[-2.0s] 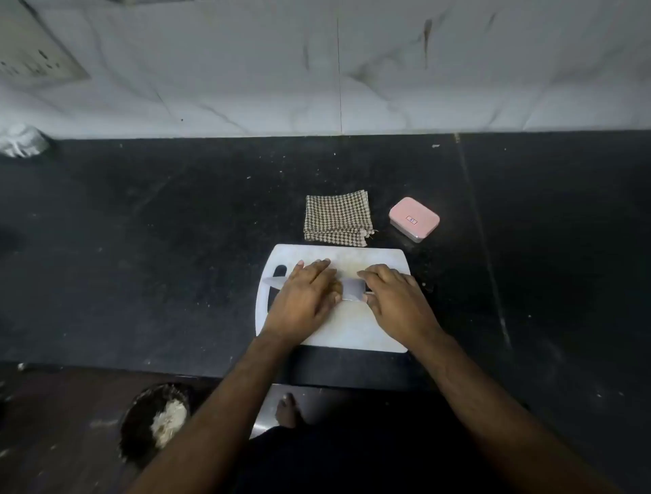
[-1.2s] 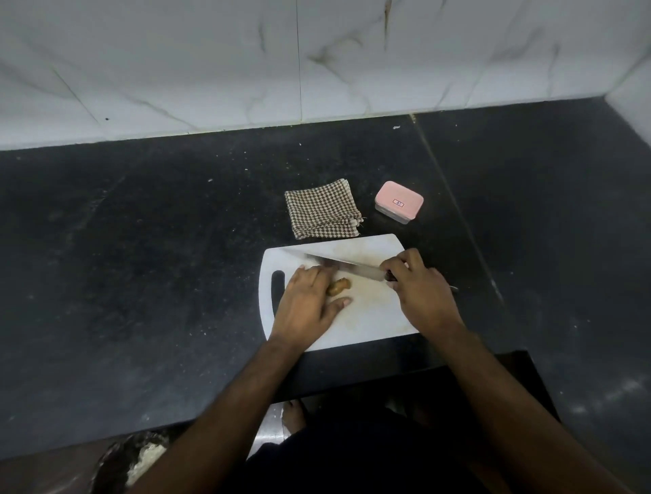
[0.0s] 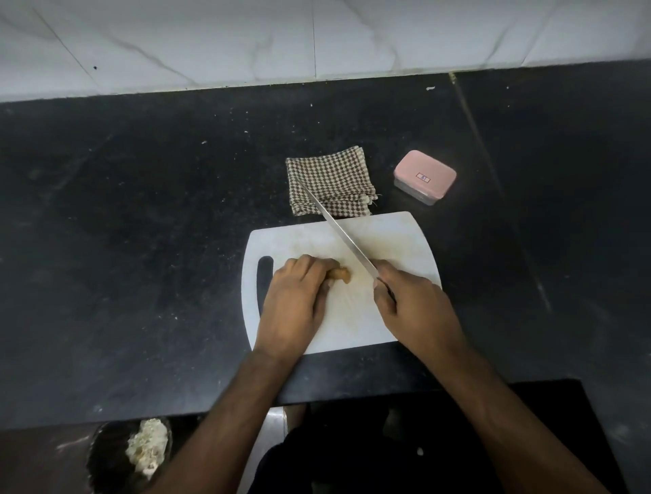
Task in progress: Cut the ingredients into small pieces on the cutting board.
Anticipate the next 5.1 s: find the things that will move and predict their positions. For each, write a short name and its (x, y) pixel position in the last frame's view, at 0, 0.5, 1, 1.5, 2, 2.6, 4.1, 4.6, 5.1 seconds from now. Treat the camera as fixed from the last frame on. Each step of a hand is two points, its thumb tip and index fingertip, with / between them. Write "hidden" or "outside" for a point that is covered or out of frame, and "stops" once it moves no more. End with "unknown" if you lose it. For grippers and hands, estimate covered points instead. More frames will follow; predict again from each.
large kitchen knife: (353, 247) (348, 269) (338, 313) (348, 339) (353, 321) (354, 333) (321, 345) (322, 330) (344, 338)
piece of ginger root: (339, 274) (340, 276) (333, 317) (322, 349) (320, 334) (320, 327) (319, 327) (317, 326) (311, 322)
left hand: (327, 278)/(335, 268) (322, 284)/(335, 267) (306, 326)/(329, 296) (325, 363)/(323, 329) (330, 349)/(322, 313) (324, 335)/(319, 321) (324, 333)/(316, 322) (322, 333)/(319, 318) (310, 325)/(318, 306)
right hand: (378, 282)/(368, 260) (371, 295)/(363, 266) (369, 341)/(360, 306) (362, 373)/(366, 342) (365, 354)/(371, 321) (365, 363)/(369, 336) (351, 393)/(343, 362) (350, 374)/(341, 347) (367, 379)/(365, 353)

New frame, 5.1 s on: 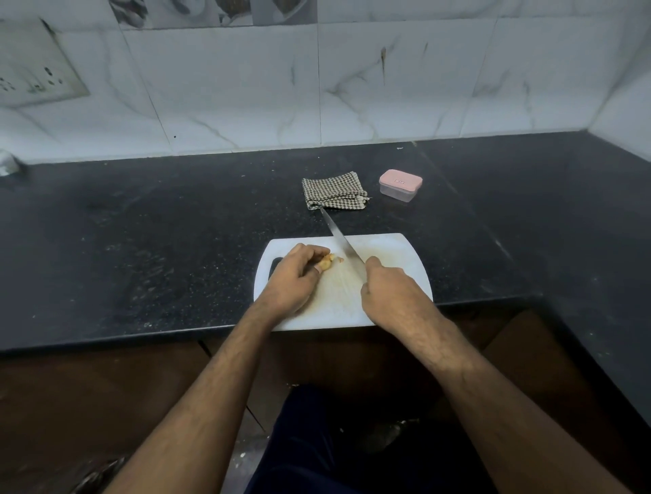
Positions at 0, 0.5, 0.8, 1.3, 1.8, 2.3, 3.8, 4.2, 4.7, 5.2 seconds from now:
large kitchen knife: (351, 254) (342, 263) (360, 251) (345, 266) (339, 267) (347, 266) (331, 269) (343, 260) (339, 265) (333, 270)
left hand: (324, 262)/(329, 251) (314, 260)/(326, 257) (315, 253)/(326, 258) (326, 275)/(328, 261) (325, 270)/(319, 256) (328, 281)/(319, 257) stops
right hand: (370, 282)/(368, 271) (356, 293)/(356, 270) (371, 288)/(373, 257) (361, 295)/(360, 277) (355, 300)/(355, 279) (359, 296)/(359, 279) (347, 294)/(342, 282) (357, 276)/(357, 272) (356, 285)/(357, 284) (348, 294)/(348, 286)

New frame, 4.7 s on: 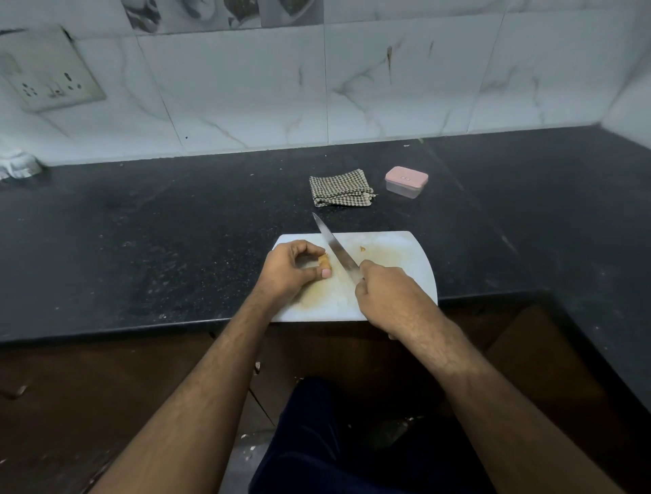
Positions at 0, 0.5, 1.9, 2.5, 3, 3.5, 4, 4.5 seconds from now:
large kitchen knife: (345, 259) (339, 264) (364, 264) (382, 272) (375, 267) (385, 262) (358, 264) (366, 264)
small round ginger slice: hidden hidden (366, 250) (381, 249) (394, 248) stops
left hand: (332, 275)/(324, 255) (331, 273)/(327, 254) (338, 259)/(329, 250) (386, 238)/(384, 242) (340, 225)/(351, 220) (331, 251)/(329, 252) (329, 267)/(319, 246) (326, 268)/(318, 248)
right hand: (361, 278)/(362, 277) (354, 287)/(353, 280) (372, 289)/(379, 275) (389, 296)/(394, 268) (387, 288)/(388, 273) (394, 287)/(399, 277) (381, 283)/(374, 285) (383, 281)/(382, 282)

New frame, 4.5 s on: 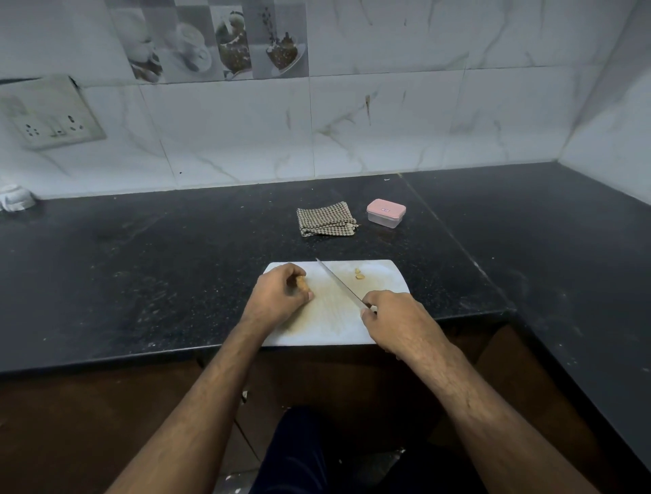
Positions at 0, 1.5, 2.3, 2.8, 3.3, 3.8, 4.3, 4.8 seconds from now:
large kitchen knife: (348, 289) (372, 295) (381, 285) (357, 282) (353, 280) (339, 293) (332, 295) (327, 292)
piece of ginger root: (302, 283) (313, 277) (314, 278) (314, 278) (316, 288) stops
left hand: (312, 294)/(304, 275) (321, 281)/(313, 273) (322, 280)/(309, 267) (320, 284)/(307, 260) (324, 290)/(313, 282) (321, 287)/(313, 279) (318, 281)/(309, 283) (315, 282)/(310, 286)
right hand: (363, 305)/(364, 305) (391, 313)/(390, 286) (397, 305)/(398, 278) (367, 319)/(368, 292) (370, 302)/(365, 308) (358, 311)/(352, 313) (350, 314)/(345, 314) (362, 318)/(349, 311)

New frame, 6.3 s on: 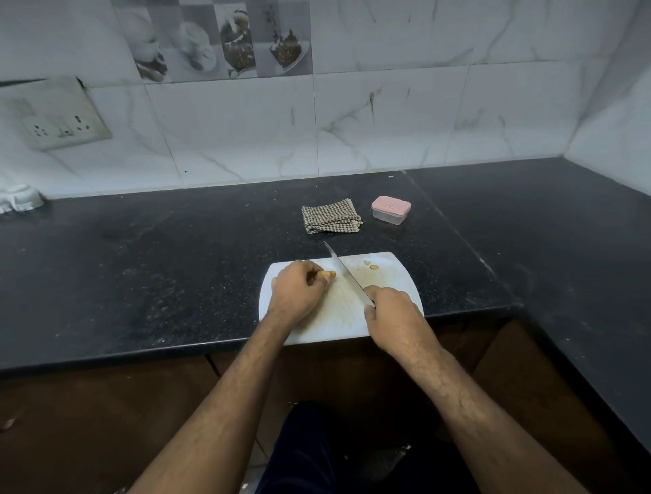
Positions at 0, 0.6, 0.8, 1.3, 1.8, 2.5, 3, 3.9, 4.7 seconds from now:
large kitchen knife: (353, 282) (384, 272) (384, 274) (354, 279) (341, 281) (340, 284) (337, 286) (336, 283) (348, 283)
piece of ginger root: (324, 275) (356, 252) (357, 254) (327, 269) (323, 273) (321, 287) stops
left hand: (328, 274)/(324, 276) (353, 250)/(356, 261) (355, 251)/(354, 260) (327, 274)/(320, 259) (325, 276)/(315, 261) (319, 281)/(323, 277) stops
right hand: (370, 299)/(364, 294) (399, 294)/(394, 289) (397, 293)/(394, 284) (372, 297)/(366, 287) (361, 301)/(351, 290) (362, 301)/(363, 309) (358, 305)/(357, 306) (368, 304)/(359, 298) (371, 298)/(375, 296)

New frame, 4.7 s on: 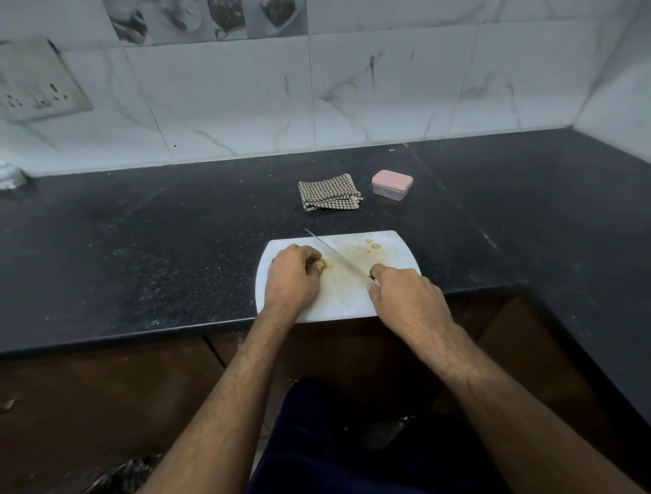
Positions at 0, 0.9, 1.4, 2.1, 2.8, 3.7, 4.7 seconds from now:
large kitchen knife: (348, 262) (414, 242) (374, 249) (345, 266) (349, 260) (354, 257) (351, 268)
piece of ginger root: (319, 265) (320, 267) (321, 269) (322, 263) (313, 258) (329, 263) (333, 263)
small ginger trimming: (329, 265) (368, 241) (370, 245) (373, 250) stops
left hand: (320, 260)/(318, 254) (360, 237)/(367, 236) (321, 246)/(319, 244) (323, 264)/(321, 254) (313, 259)/(319, 251) (327, 260)/(327, 249) (330, 258)/(325, 254)
right hand: (373, 277)/(376, 275) (430, 263)/(430, 269) (392, 267)/(392, 267) (365, 283)/(367, 294) (372, 280)/(372, 289) (376, 276)/(375, 286) (374, 288)/(374, 294)

